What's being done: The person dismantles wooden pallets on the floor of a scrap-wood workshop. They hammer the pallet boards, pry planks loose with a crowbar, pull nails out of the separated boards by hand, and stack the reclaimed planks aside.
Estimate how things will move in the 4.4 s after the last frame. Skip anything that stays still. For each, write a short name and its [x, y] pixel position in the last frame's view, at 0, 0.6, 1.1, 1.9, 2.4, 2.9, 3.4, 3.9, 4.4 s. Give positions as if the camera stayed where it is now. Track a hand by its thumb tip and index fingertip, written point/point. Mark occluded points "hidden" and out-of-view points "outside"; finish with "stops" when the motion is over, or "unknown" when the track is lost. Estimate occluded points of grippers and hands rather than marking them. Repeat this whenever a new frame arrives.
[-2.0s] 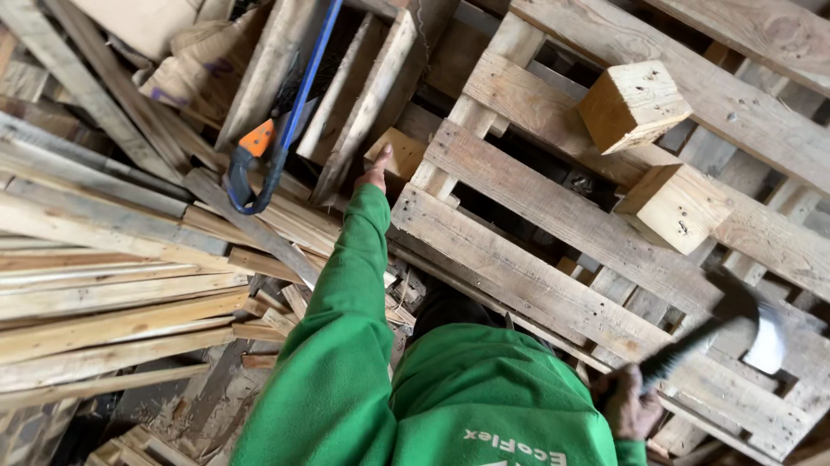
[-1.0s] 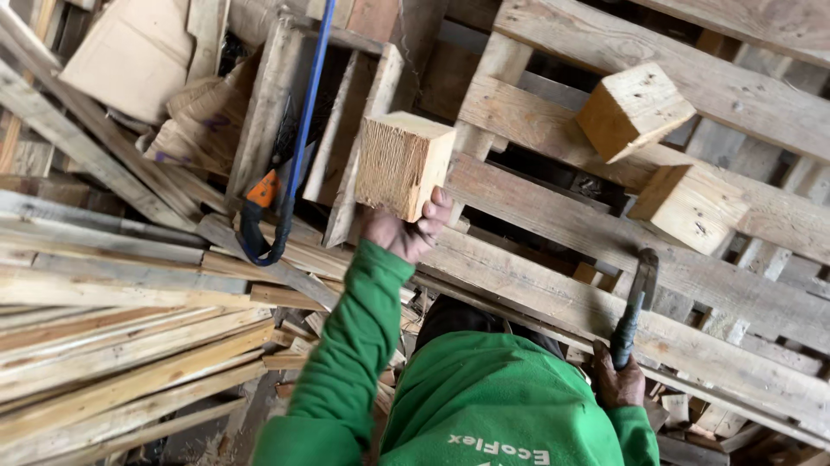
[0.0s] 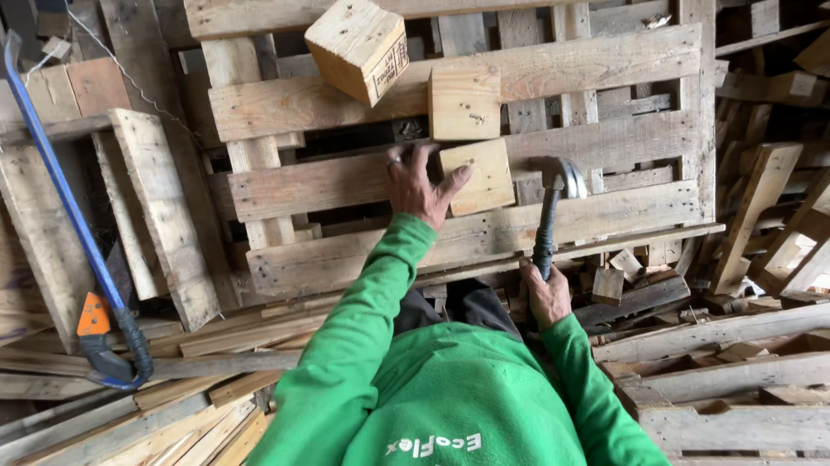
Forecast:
claw hammer with dark grip: [550, 214] [803, 343] [776, 265] [553, 170] [563, 137] [551, 126] stops
pale wooden block: [476, 177] [489, 173] [493, 174] [468, 177] [355, 170] [352, 175] [255, 175] [256, 173] [243, 160]
pale wooden block with nail holes: [464, 102] [464, 102] [464, 102] [464, 102] [464, 102] [458, 97] [465, 162] [473, 153] [484, 141]
left hand: [473, 171]/[434, 147] [482, 220]/[448, 142] [482, 225]/[452, 146] [453, 223]/[431, 143] [378, 228]/[308, 144] [370, 226]/[313, 141] [275, 223]/[221, 153] [279, 211]/[222, 143] [348, 242]/[329, 224]
right hand: [525, 261]/[526, 278] outside/[746, 307] [770, 303]/[676, 275] [560, 234]/[543, 259] [558, 193]/[590, 188] [456, 150]/[456, 53] [474, 198]/[469, 127] [478, 191]/[479, 109] [394, 254]/[371, 220]

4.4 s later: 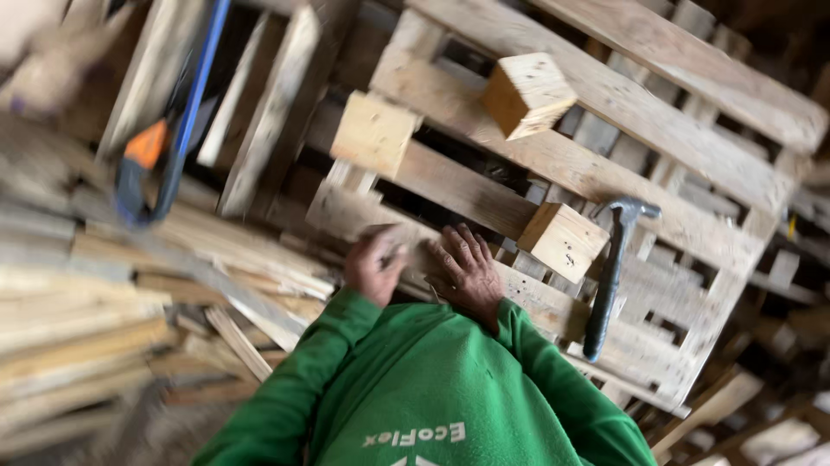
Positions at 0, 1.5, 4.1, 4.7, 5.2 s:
brown wooden plank: hidden [169, 382] [206, 351] [194, 324] [179, 291]
left hand: [406, 248]/[401, 224] [296, 348]/[291, 339] [235, 352]/[215, 349] [209, 297]/[213, 317] [195, 313]/[205, 308]
right hand: [432, 279]/[435, 242] [326, 350]/[329, 341] [337, 347]/[340, 343] [334, 352]/[338, 346] [345, 354]/[349, 349]

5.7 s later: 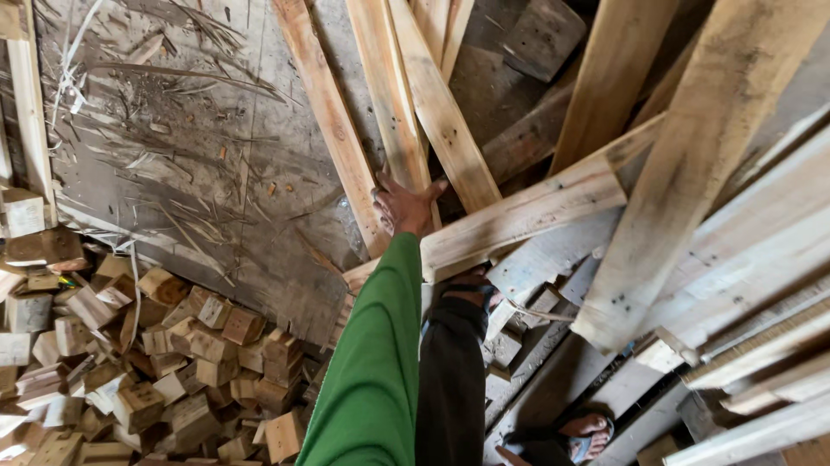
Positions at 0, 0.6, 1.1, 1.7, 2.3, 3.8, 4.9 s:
long orange-streaked plank with broken end: [388, 91] [363, 25] hidden hidden hidden hidden hidden
left hand: [446, 182]/[384, 167] [435, 111]/[360, 29] outside unknown
right hand: [479, 423]/[483, 408] [491, 437]/[489, 425] unknown

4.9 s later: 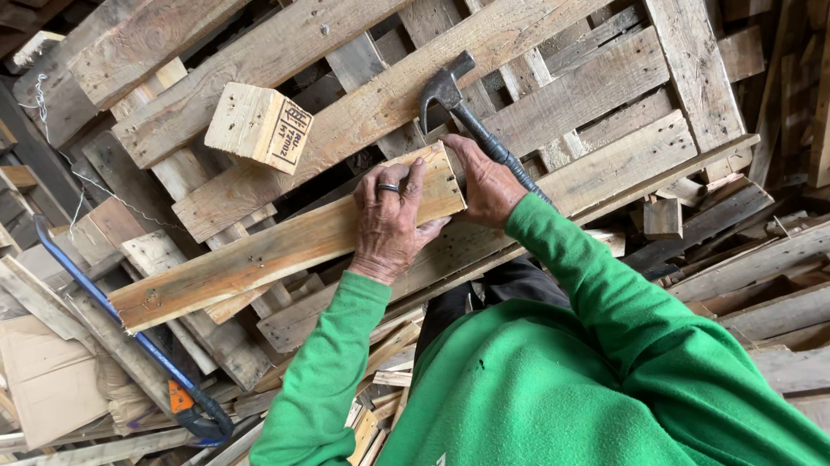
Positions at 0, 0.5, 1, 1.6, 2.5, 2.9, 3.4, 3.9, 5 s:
long orange-streaked plank with broken end: [288, 243] [287, 239] [262, 205] stops
short weathered board: [178, 330] [178, 330] [178, 330] [178, 330] [178, 330] [178, 330] [101, 308] hidden hidden
left hand: [440, 221]/[422, 160] [449, 214]/[424, 156] [385, 243]/[365, 220] [196, 327]/[187, 322] [170, 287]/[170, 285] [170, 277]/[176, 275] [171, 280]/[173, 284] [77, 307]/[82, 307] [149, 306]/[144, 302]
right hand: [448, 207]/[445, 136] [445, 209]/[445, 130] [476, 281]/[466, 265] [314, 315]/[301, 315] [310, 315]/[297, 315] [317, 309]/[306, 309] [337, 296]/[327, 298] [326, 307]/[312, 308] [154, 331]/[144, 332]

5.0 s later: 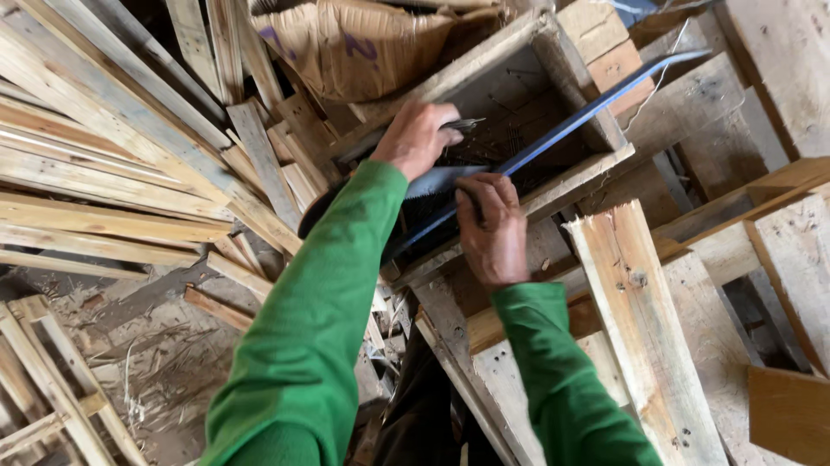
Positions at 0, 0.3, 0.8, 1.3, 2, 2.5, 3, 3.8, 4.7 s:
bunch of nails: [459, 126] [436, 114] [438, 133] [451, 133] [459, 158] [448, 177] [518, 314] outside outside
left hand: [452, 134]/[454, 123] [436, 118]/[445, 111] [434, 95]/[445, 102] [435, 111]/[448, 111] [435, 134]/[456, 137] [436, 147]/[456, 140] [517, 277]/[546, 300] outside outside
right hand: [457, 199]/[457, 186] [447, 189]/[444, 172] [447, 184]/[448, 169] [451, 154]/[463, 142] [472, 171]/[479, 171] [466, 184]/[464, 172] [521, 312]/[521, 283] outside outside

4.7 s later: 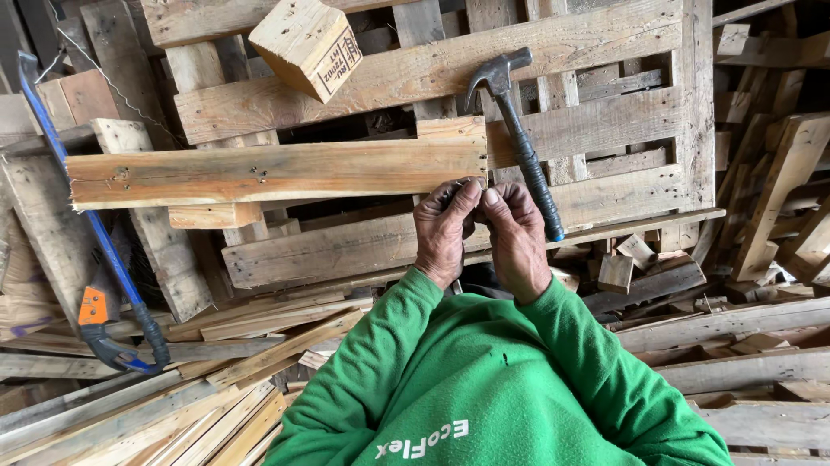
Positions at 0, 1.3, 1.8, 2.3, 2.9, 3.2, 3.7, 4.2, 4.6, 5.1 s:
claw hammer with dark grip: [521, 142] [530, 263] [531, 235] [557, 216] [611, 199] [729, 310] [571, 243] [501, 214] [521, 201] [501, 208]
bunch of nails: [472, 197] [456, 158] [461, 159] [420, 118] [419, 107] [421, 111] [411, 112] [414, 106] [408, 142] [422, 177]
left hand: [472, 189]/[478, 185] [479, 160]/[478, 150] [484, 165]/[478, 155] [433, 105]/[434, 107] [428, 97]/[434, 102] [429, 104]/[437, 101] [422, 105]/[423, 88] [432, 93]/[437, 97] [403, 121]/[419, 102] [407, 154]/[415, 154]
right hand: [493, 195]/[488, 201] [510, 303]/[509, 304] [515, 289]/[513, 296] [549, 269]/[536, 276] [599, 290]/[583, 290] [700, 346]/[684, 320] outside/[788, 372] [496, 254]/[496, 276] [516, 254]/[517, 273] [508, 256]/[510, 275]

